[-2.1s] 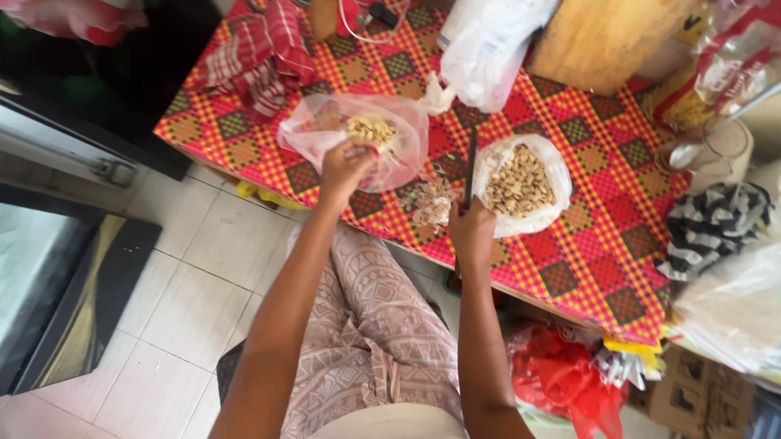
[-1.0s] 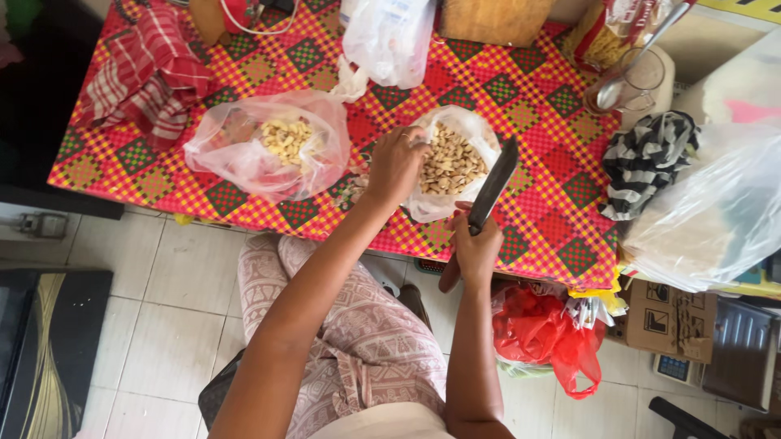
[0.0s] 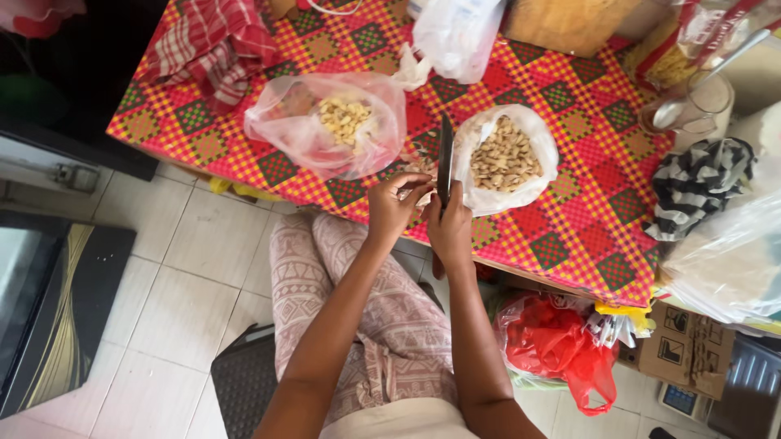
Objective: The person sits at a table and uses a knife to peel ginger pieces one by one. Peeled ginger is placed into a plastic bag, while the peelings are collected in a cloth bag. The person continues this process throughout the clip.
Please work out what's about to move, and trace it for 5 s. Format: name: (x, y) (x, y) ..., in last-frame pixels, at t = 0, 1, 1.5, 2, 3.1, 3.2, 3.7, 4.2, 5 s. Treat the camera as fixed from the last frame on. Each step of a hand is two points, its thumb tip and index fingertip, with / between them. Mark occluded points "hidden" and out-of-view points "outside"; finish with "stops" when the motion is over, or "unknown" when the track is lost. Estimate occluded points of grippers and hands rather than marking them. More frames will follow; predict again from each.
large knife with dark blade and brown handle: (443, 195) (439, 175) (442, 170) (424, 170) (432, 176) (433, 175) (437, 179) (446, 174) (427, 180)
small ginger piece: (431, 187) (422, 172) (415, 163) (409, 168) (416, 174) (418, 173) (420, 173) (417, 170) (410, 178)
left hand: (428, 185)/(427, 176) (417, 170)/(425, 164) (406, 167)/(411, 161) (405, 168)/(406, 165) (419, 172)/(419, 169) (419, 173)/(420, 170) (416, 178)/(421, 169) (410, 174)/(412, 166) (407, 171)/(412, 173)
right hand: (435, 195)/(442, 184) (430, 180)/(439, 169) (434, 173)/(437, 170) (418, 180)/(424, 168) (425, 183)/(441, 159) (426, 184)/(442, 159) (425, 182)/(433, 167) (431, 179)/(435, 167) (423, 186)/(428, 171)

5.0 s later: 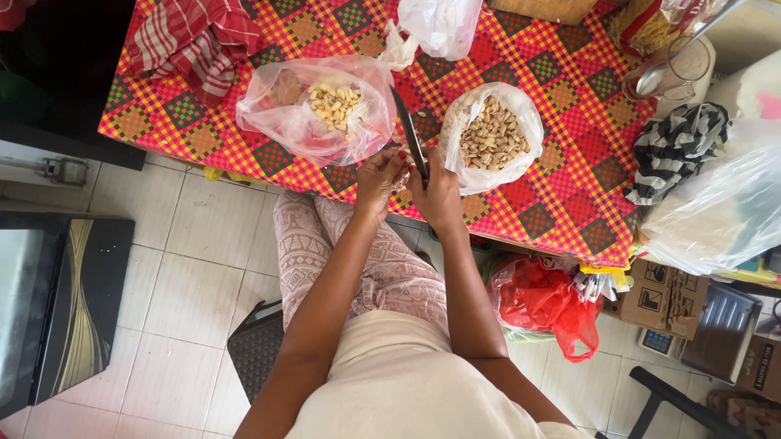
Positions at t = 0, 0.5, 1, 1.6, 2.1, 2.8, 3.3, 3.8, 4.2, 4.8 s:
large knife with dark blade and brown handle: (420, 162) (424, 159) (409, 171) (422, 165) (464, 185) (516, 190) (518, 193) (508, 198) (463, 206) (462, 203)
small ginger piece: (404, 160) (411, 157) (403, 166) (389, 166) hidden hidden hidden hidden hidden hidden
small ginger piece: hidden hidden hidden hidden hidden hidden hidden (402, 158) (361, 189) (408, 185)
left hand: (400, 153)/(406, 154) (408, 161)/(408, 153) (400, 168)/(399, 162) (384, 174)/(387, 162) (366, 137)/(364, 133) (470, 145)/(483, 139) (491, 153)/(496, 150) (405, 159)/(404, 155) (361, 195)/(361, 187) (407, 190)/(406, 183)
right hand: (416, 168)/(420, 153) (416, 166)/(425, 150) (406, 181)/(414, 161) (413, 173)/(413, 164) (452, 192)/(448, 184) (502, 192)/(510, 172) (505, 194)/(509, 179) (492, 203)/(495, 186) (451, 218)/(452, 200) (450, 209)/(451, 196)

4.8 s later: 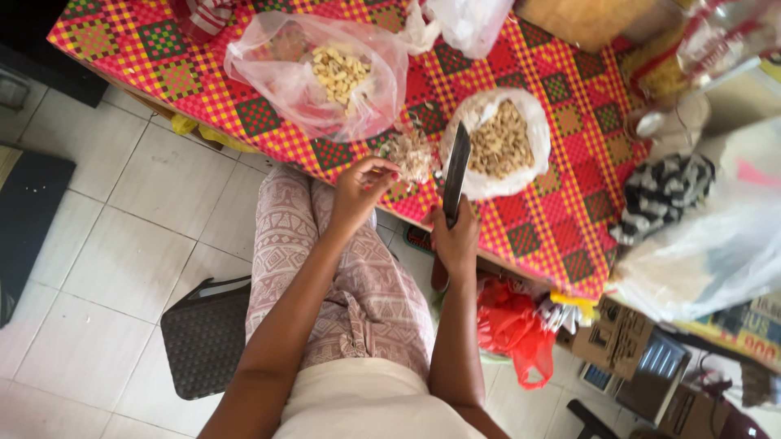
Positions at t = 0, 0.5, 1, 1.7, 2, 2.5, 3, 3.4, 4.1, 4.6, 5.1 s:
large knife with dark blade and brown handle: (450, 204) (450, 169) (438, 201) (423, 162) (415, 166) (417, 165) (410, 162) (409, 163) (409, 165) (411, 172) (409, 166)
small ginger piece: (397, 173) (399, 144) (374, 170) (401, 147) (399, 146) (405, 140) (399, 143) (398, 141) (398, 147) stops
left hand: (394, 178)/(395, 171) (399, 146)/(400, 140) (371, 173)/(373, 166) (394, 152)/(396, 144) (394, 146)/(396, 140) (393, 145)/(396, 137) (392, 147)/(393, 139) (392, 145)/(394, 138) (396, 148)/(395, 143) (399, 152)/(399, 148) (395, 150)/(397, 149)
right hand: (437, 208)/(440, 194) (438, 170)/(440, 155) (426, 205)/(430, 189) (418, 164)/(421, 146) (409, 167)/(412, 160) (411, 165)/(415, 159) (404, 163)/(410, 150) (402, 166)/(409, 150) (402, 167)/(412, 148) (406, 171)/(417, 152) (404, 166)/(418, 148)

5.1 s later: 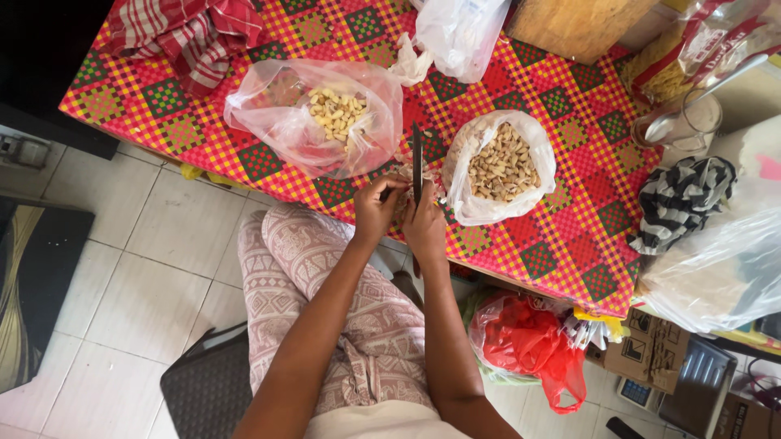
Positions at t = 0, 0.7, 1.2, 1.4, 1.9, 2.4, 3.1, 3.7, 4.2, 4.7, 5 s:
large knife with dark blade and brown handle: (417, 198) (421, 194) (422, 192) (427, 193) (432, 184) (437, 181) (421, 186) (423, 187) (438, 192) (462, 197) (503, 202)
small ginger piece: (408, 185) (411, 188) (407, 180) (414, 179) (420, 172) (415, 171) (412, 177) (413, 174) hidden hidden hidden
left hand: (401, 184)/(403, 183) (406, 188)/(406, 184) (404, 182)/(402, 172) (409, 182)/(410, 175) (413, 178)/(415, 168) (405, 175)/(409, 167) (404, 177)/(406, 171) (408, 178)/(412, 168) (390, 156)/(391, 147) (392, 142)/(393, 131) (441, 175)/(443, 153)
right hand: (412, 198)/(425, 179) (415, 197)/(433, 174) (414, 195)/(433, 167) (418, 196)/(426, 177) (422, 189)/(431, 174) (425, 179)/(434, 173) (414, 190)/(425, 172) (415, 189)/(423, 176) (430, 191)/(438, 180) (448, 197)/(468, 181) (484, 202)/(494, 195)

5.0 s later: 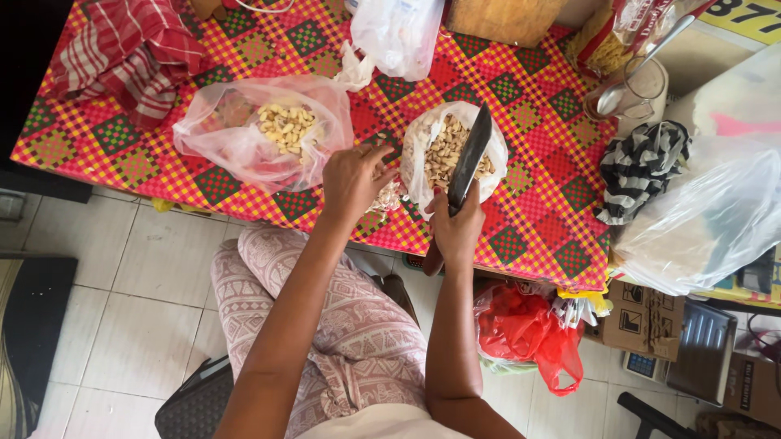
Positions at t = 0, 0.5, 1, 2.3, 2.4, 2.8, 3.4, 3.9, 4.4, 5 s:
large knife with dark blade and brown handle: (459, 189) (474, 194) (468, 193) (399, 191) (397, 192) (396, 188) (404, 182) (412, 179) (404, 181) (401, 189)
left hand: (395, 170)/(392, 149) (439, 123)/(436, 121) (445, 135)/(441, 126) (380, 183)/(374, 176) (379, 182)/(374, 174) (383, 188)/(378, 183) (387, 186)/(382, 180) (389, 181)/(388, 169) (378, 178)/(376, 166) (387, 183)/(386, 176)
right hand: (441, 192)/(450, 184) (456, 192)/(466, 185) (452, 192)/(462, 186) (395, 196)/(401, 177) (392, 196)/(399, 178) (390, 195)/(397, 179) (398, 187)/(413, 167) (404, 182)/(417, 168) (398, 184)/(399, 176) (394, 193)/(398, 185)

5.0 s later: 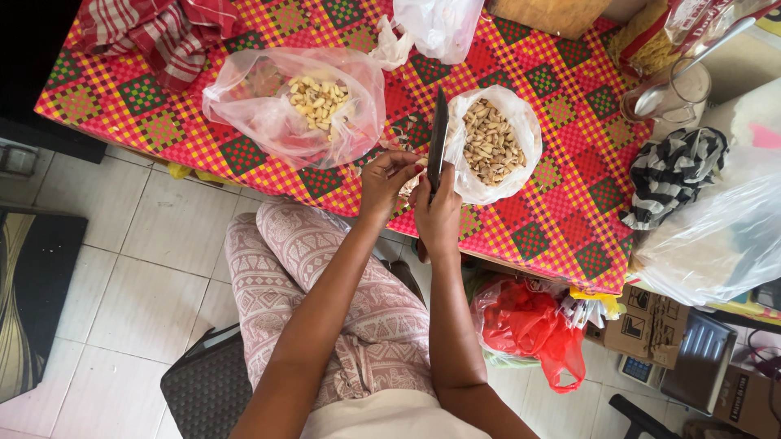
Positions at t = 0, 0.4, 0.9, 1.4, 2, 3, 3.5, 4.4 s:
small ginger piece: (421, 162) (419, 167) (419, 172) (415, 178) (423, 170) (408, 166) (411, 167) (416, 167)
left hand: (416, 167)/(415, 160) (412, 172)/(412, 162) (413, 177)/(415, 167) (406, 181)/(409, 174) (417, 178)/(420, 165) (404, 170)/(406, 160) (404, 169)/(408, 163) (404, 172)/(411, 165)
right hand: (425, 177)/(430, 170) (421, 183)/(439, 164) (422, 185)/(444, 164) (415, 192)/(418, 171) (423, 183)/(427, 165) (413, 182)/(419, 168) stops

